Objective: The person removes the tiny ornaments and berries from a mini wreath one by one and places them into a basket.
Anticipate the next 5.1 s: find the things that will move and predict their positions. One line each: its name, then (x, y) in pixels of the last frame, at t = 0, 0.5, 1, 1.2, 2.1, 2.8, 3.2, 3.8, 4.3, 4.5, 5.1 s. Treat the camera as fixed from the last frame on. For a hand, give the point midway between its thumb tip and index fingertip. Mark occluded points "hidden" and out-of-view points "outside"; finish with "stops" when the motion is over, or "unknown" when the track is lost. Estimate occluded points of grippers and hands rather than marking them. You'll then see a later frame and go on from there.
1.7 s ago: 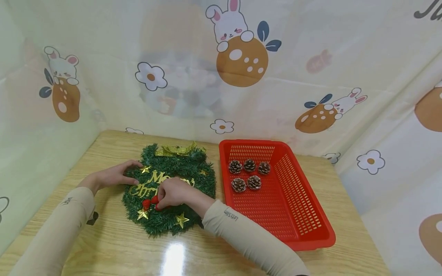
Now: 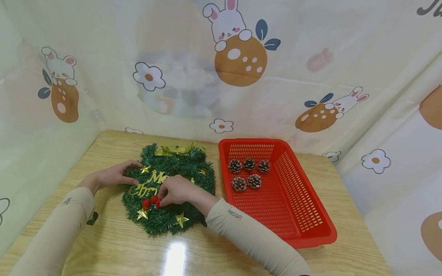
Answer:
small red berry: (158, 204) (160, 182) (176, 161) (185, 153) (234, 145) (256, 151) (264, 155) (266, 158) hidden hidden hidden
right hand: (169, 200) (171, 181) (186, 160) (194, 153) (242, 144) (262, 151) (269, 153) (271, 156) (270, 153) (267, 150) (239, 137)

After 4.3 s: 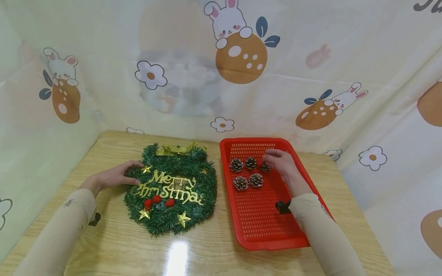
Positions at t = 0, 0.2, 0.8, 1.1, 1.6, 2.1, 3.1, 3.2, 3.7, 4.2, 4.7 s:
right hand: (271, 152) (268, 148) (241, 134) (222, 134) (191, 154) (180, 172) (175, 188) (175, 190) (176, 195) (177, 200) (178, 202)

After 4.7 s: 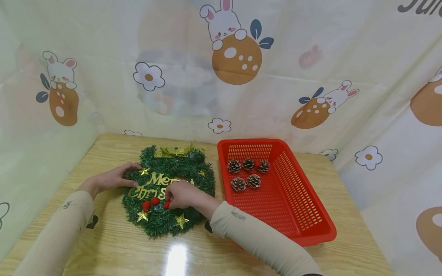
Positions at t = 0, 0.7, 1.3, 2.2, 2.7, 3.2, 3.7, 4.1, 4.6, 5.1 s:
small red berry: (166, 205) (166, 201) (167, 184) (195, 148) (222, 145) (244, 145) (256, 148) (261, 149) (265, 153) (265, 155)
right hand: (177, 202) (177, 199) (177, 183) (203, 148) (230, 146) (251, 145) (262, 147) (267, 148) (271, 151) (270, 154)

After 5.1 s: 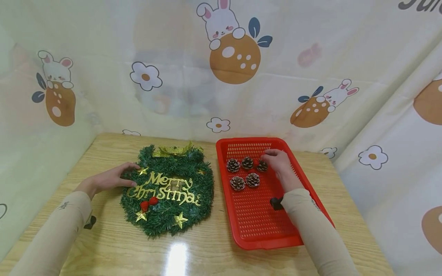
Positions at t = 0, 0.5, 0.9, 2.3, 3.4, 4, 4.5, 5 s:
small red berry: (264, 154) hidden hidden hidden (266, 182) stops
right hand: (269, 153) (269, 153) (264, 149) (208, 149) (171, 169) (161, 180) (156, 186) (154, 190)

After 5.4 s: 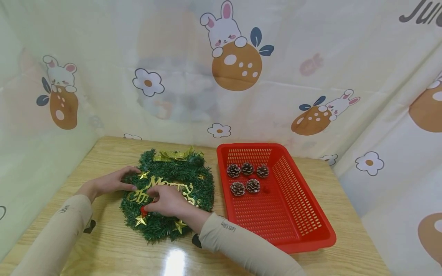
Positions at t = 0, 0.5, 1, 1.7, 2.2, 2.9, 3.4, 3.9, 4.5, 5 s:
small red berry: (153, 204) (153, 203) (153, 205) (151, 201) (153, 191) (167, 167) (199, 136) (220, 138) (238, 147) (246, 152)
right hand: (155, 199) (159, 201) (161, 202) (161, 199) (161, 190) (174, 167) (205, 136) (225, 138) (243, 146) (252, 152)

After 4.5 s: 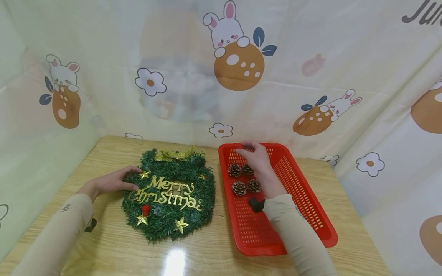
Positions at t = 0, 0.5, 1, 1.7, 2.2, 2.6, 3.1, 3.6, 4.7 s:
small red berry: (240, 146) (247, 152) (251, 159) (252, 160) (251, 160) (251, 160) hidden hidden (248, 160)
right hand: (245, 146) (254, 152) (257, 158) (259, 160) (259, 159) (258, 159) (255, 155) (239, 146) (169, 164)

